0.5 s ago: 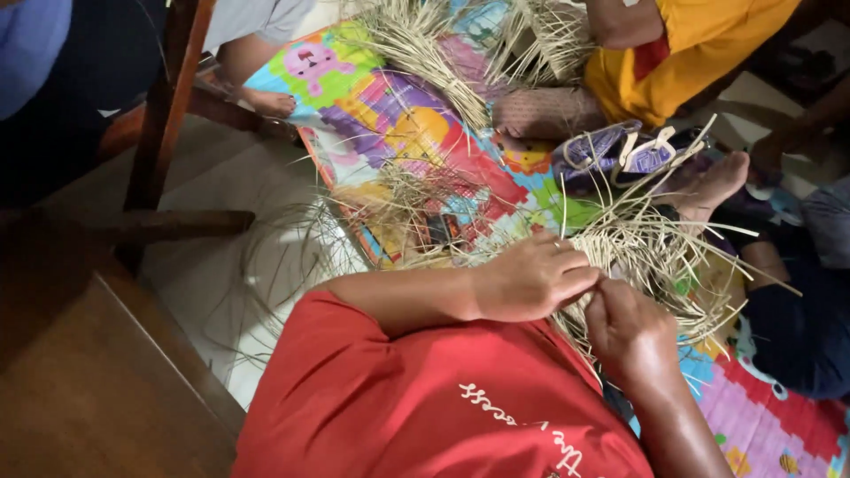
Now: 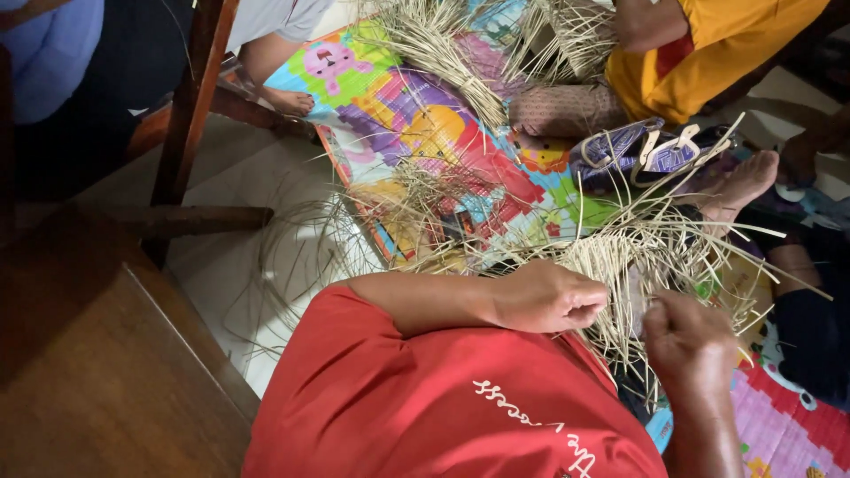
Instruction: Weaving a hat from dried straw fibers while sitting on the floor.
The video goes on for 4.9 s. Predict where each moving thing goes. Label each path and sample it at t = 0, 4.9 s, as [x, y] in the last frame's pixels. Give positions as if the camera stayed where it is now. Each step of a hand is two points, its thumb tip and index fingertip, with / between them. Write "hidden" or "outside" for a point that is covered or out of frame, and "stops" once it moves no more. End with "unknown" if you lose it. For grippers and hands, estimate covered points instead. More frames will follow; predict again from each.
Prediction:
left hand: [587, 309]/[578, 312] [373, 117]/[378, 116]

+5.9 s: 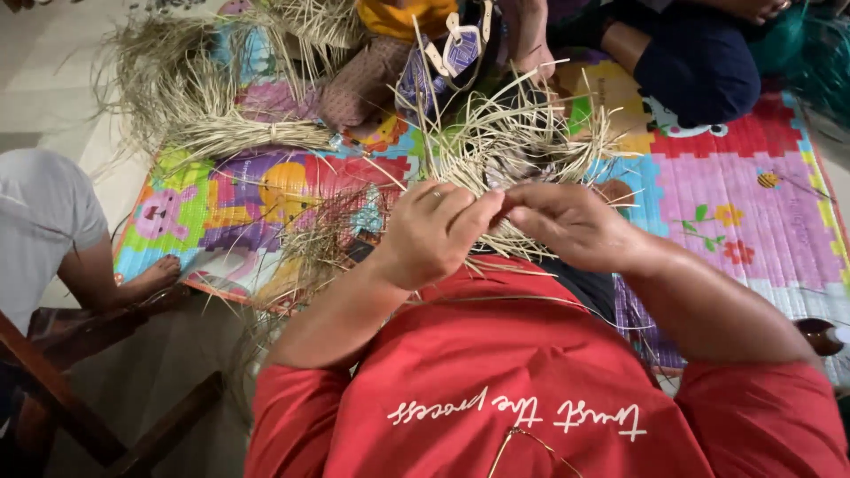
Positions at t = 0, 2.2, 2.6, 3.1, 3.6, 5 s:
long dried straw strand: [498, 297] hidden [467, 263] [197, 323] hidden hidden
right hand: [520, 216]/[501, 213] [668, 199]/[663, 207] [496, 259]/[485, 260] [753, 211]/[749, 213] [673, 214]/[670, 210] [642, 225]/[640, 221]

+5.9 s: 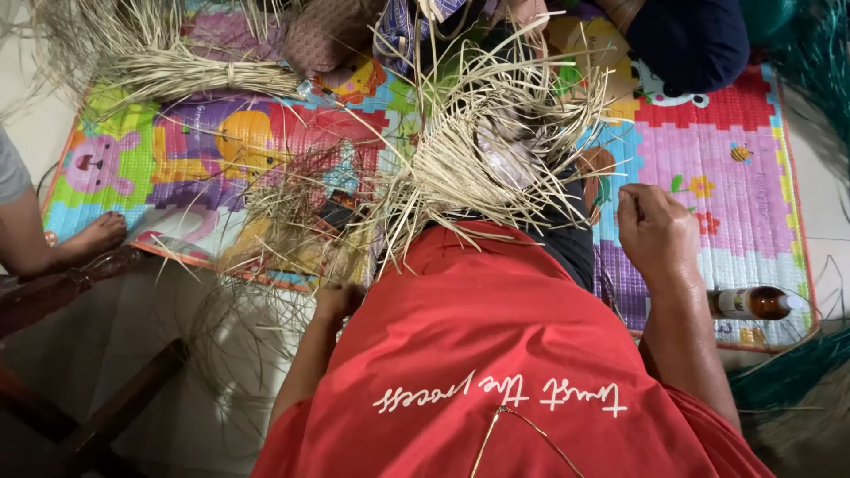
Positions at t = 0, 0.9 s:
left hand: [352, 295]/[352, 306] [302, 271]/[312, 271]

